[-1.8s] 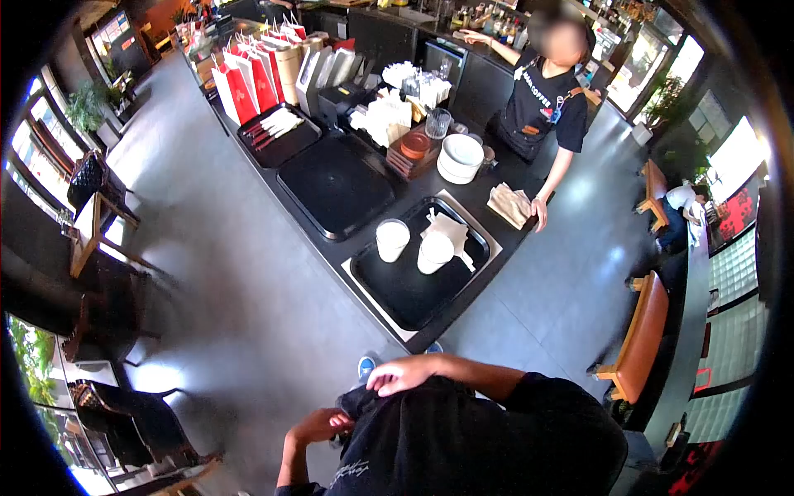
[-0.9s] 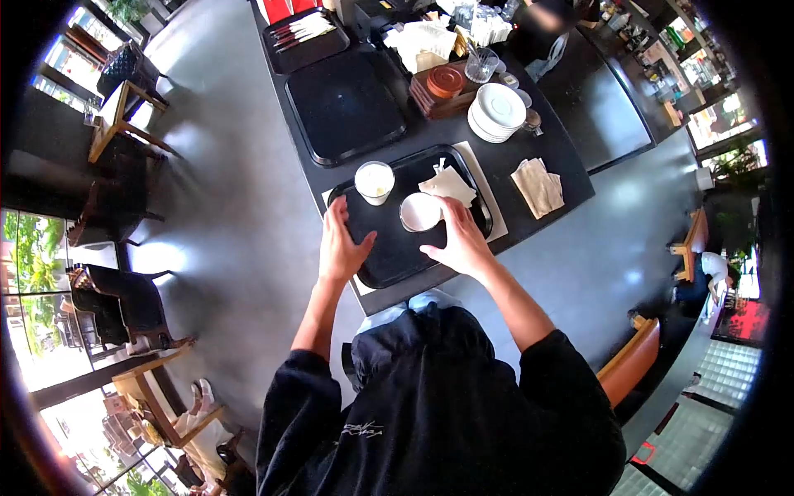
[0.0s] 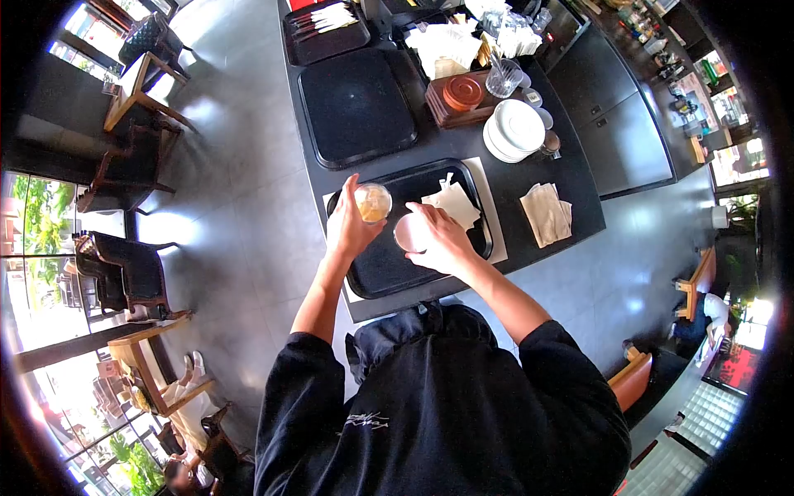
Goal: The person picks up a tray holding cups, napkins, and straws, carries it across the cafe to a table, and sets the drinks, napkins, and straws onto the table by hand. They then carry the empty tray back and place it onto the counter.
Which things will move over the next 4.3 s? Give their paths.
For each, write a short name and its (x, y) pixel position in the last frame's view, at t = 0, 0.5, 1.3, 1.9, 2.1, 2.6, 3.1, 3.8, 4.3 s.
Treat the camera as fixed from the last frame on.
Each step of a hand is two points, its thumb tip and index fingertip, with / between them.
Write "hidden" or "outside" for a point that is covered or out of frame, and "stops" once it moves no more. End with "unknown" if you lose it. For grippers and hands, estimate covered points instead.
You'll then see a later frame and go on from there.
cup with caramel-colored topping: (371, 202) (368, 219) (370, 235) stops
paper-wrapped straws: (447, 184) (447, 184) (447, 184) (447, 184) (447, 184) (447, 184) (447, 184) (447, 184) (454, 246)
left hand: (382, 222)/(355, 174) (381, 238)/(348, 195) (386, 254)/(354, 212) (387, 257)/(357, 215) (373, 266)/(346, 227) (343, 278)/(337, 258) (334, 259)/(324, 258) (339, 238)/(335, 242) (335, 233)/(333, 243)
right hand: (413, 255)/(413, 204) (412, 254)/(414, 202) (412, 258)/(417, 204) (455, 273)/(466, 242) (462, 285)/(468, 272) (474, 282)/(475, 275) (481, 240)/(495, 223) (478, 207)/(484, 211) (476, 205)/(481, 212)

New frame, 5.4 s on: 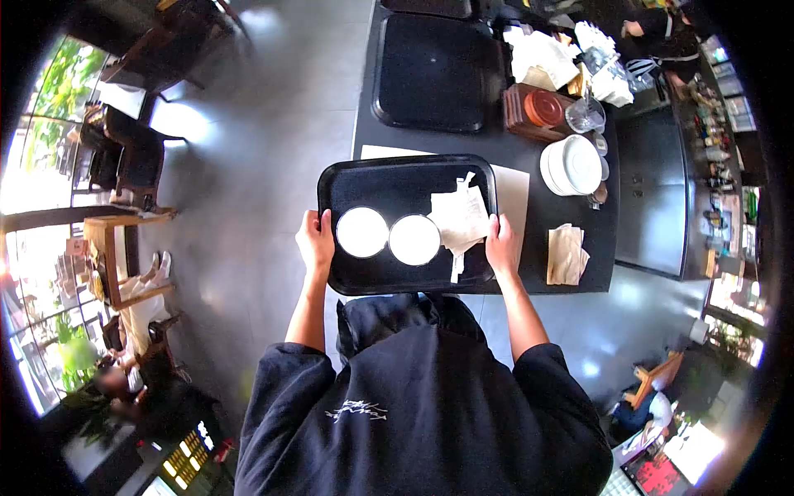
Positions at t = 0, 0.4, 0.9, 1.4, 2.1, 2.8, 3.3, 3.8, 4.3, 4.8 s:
black serving tray: (407, 224) (350, 242) (253, 226) (206, 145) (210, 17) outside outside outside outside outside
cup with caramel-colored topping: (362, 232) (297, 261) (206, 241) (165, 157) (179, 20) outside outside outside outside outside
cup with white foam: (414, 239) (347, 263) (236, 239) (186, 147) (195, 10) outside outside outside outside outside
stack of paper napkins: (459, 218) (407, 224) (305, 204) (249, 127) (243, 7) outside outside outside outside outside
paper-wrapped straws: (458, 262) (412, 271) (309, 250) (247, 162) (233, 23) outside outside outside outside outside
left hand: (328, 212)/(319, 222) (275, 241)/(271, 254) (202, 229)/(200, 239) (168, 160)/(166, 169) (179, 32)/(177, 40) outside outside outside outside outside
right hand: (495, 216)/(496, 226) (446, 215)/(452, 225) (341, 195)/(351, 205) (273, 115)/(286, 126) outside/(266, 8) outside outside outside outside outside

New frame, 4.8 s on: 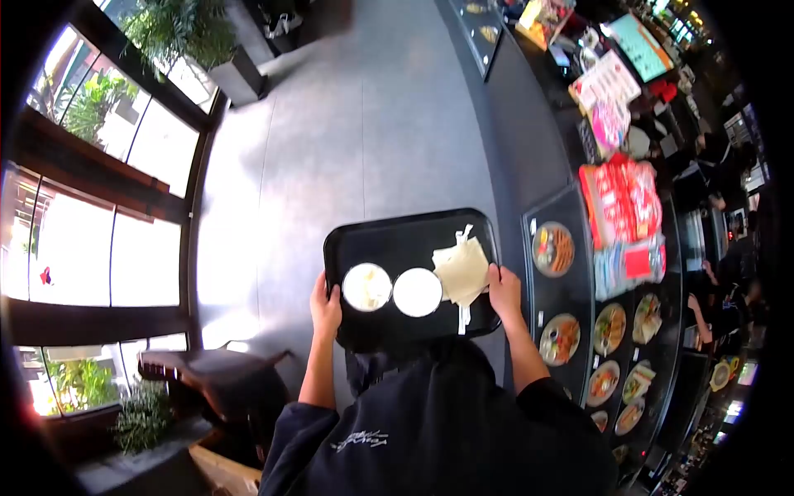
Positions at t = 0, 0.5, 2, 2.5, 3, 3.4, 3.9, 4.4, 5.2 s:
black serving tray: (412, 279) (383, 89) outside outside outside outside outside outside outside
cup with caramel-colored topping: (366, 286) (347, 93) outside outside outside outside outside outside outside
cup with white foam: (417, 293) (384, 94) outside outside outside outside outside outside outside
stack of paper napkins: (462, 270) (418, 83) outside outside outside outside outside outside outside
paper-wrapped straws: (464, 314) (421, 106) outside outside outside outside outside outside outside
left hand: (337, 286)/(329, 269) (325, 98)/(320, 91) outside outside outside outside outside outside outside
right hand: (492, 265)/(495, 279) (443, 80)/(447, 93) outside outside outside outside outside outside outside

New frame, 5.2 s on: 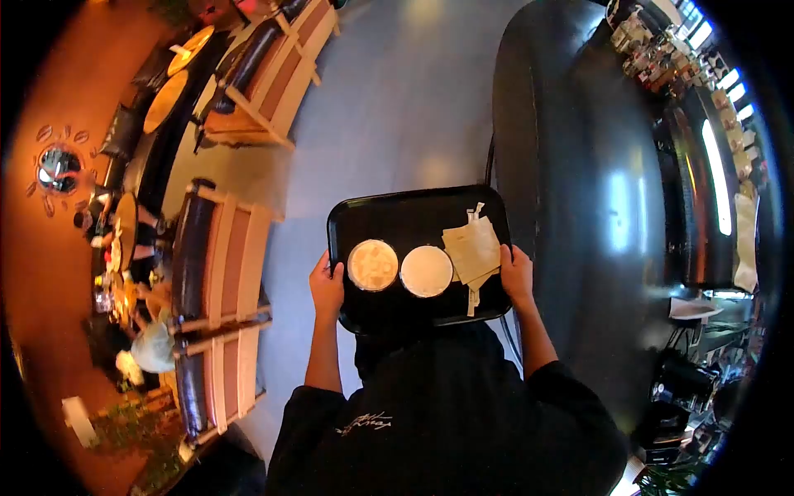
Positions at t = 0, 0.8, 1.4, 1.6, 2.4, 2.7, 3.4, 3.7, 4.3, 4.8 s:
black serving tray: (419, 259) (394, 38) outside outside outside outside outside outside outside outside
cup with caramel-colored topping: (372, 265) (365, 38) outside outside outside outside outside outside outside outside
cup with white foam: (427, 272) (395, 43) outside outside outside outside outside outside outside outside
stack of paper napkins: (473, 250) (426, 36) outside outside outside outside outside outside outside outside
paper-wrapped straws: (474, 295) (422, 51) outside outside outside outside outside outside outside outside
left hand: (339, 265)/(334, 249) (346, 41)/(343, 38) outside outside outside outside outside outside outside outside
right hand: (505, 246)/(505, 253) (447, 34)/(449, 44) outside outside outside outside outside outside outside outside

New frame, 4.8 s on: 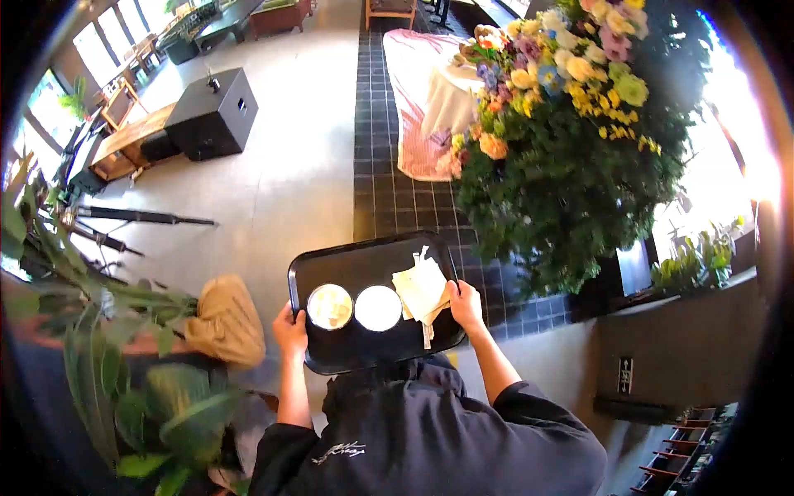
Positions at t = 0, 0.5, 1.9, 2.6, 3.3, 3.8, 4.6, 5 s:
black serving tray: (376, 303) (343, 123) outside outside outside outside outside outside
cup with caramel-colored topping: (330, 306) (311, 128) outside outside outside outside outside outside
cup with white foam: (377, 309) (343, 128) outside outside outside outside outside outside
stack of paper napkins: (421, 290) (374, 115) outside outside outside outside outside outside
paper-wrapped straws: (427, 330) (377, 135) outside outside outside outside outside outside
left hand: (302, 311)/(297, 297) (294, 132)/(293, 125) outside outside outside outside outside outside
right hand: (450, 282)/(454, 290) (394, 113)/(399, 121) outside outside outside outside outside outside

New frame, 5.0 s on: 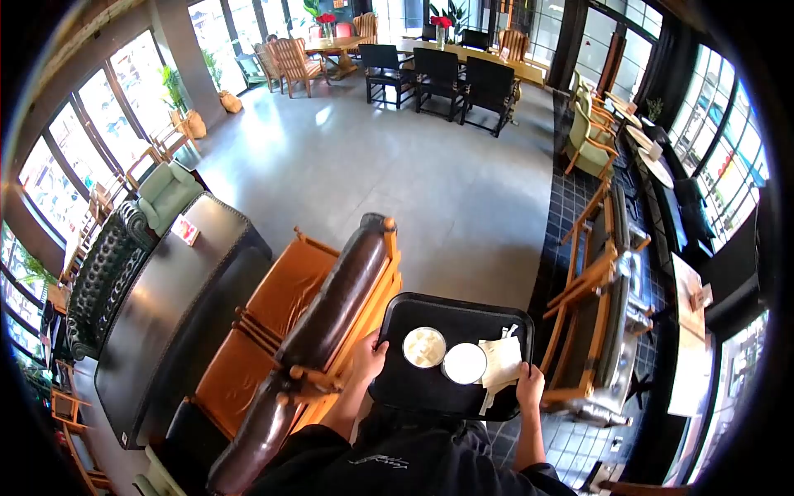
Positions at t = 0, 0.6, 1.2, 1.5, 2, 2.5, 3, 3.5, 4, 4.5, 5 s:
black serving tray: (452, 356) (449, 175) (411, 104) (391, 83) (360, 66) (341, 55) (330, 49) stops
cup with caramel-colored topping: (424, 347) (427, 178) (395, 107) (377, 86) (349, 68) (331, 57) (322, 51) (323, 43) (328, 40) stops
cup with white foam: (464, 363) (457, 178) (415, 104) (393, 84) (362, 65) (343, 55) (332, 49) (331, 42) stops
stack of paper napkins: (500, 362) (478, 169) (429, 97) (405, 78) (372, 60) (351, 51) (339, 46) stops
paper-wrapped straws: (488, 399) (485, 187) (436, 105) (413, 83) (377, 63) (355, 53) (341, 47) stops
left hand: (387, 343)/(383, 329) (404, 182)/(398, 178) (381, 111)/(376, 112) (366, 90)/(362, 92) (340, 71)/(337, 72) (324, 59)/(321, 60) (316, 52)/(314, 53) (317, 45)/(315, 46) (322, 42)/(321, 42) (326, 44)/(325, 44) (325, 47)/(324, 48)
right hand: (525, 364)/(525, 374) (494, 167)/(500, 176) (440, 95)/(444, 100) (414, 76)/(418, 80) (380, 59)/(383, 61) (358, 50)/(360, 52) (345, 45)/(348, 46) stops

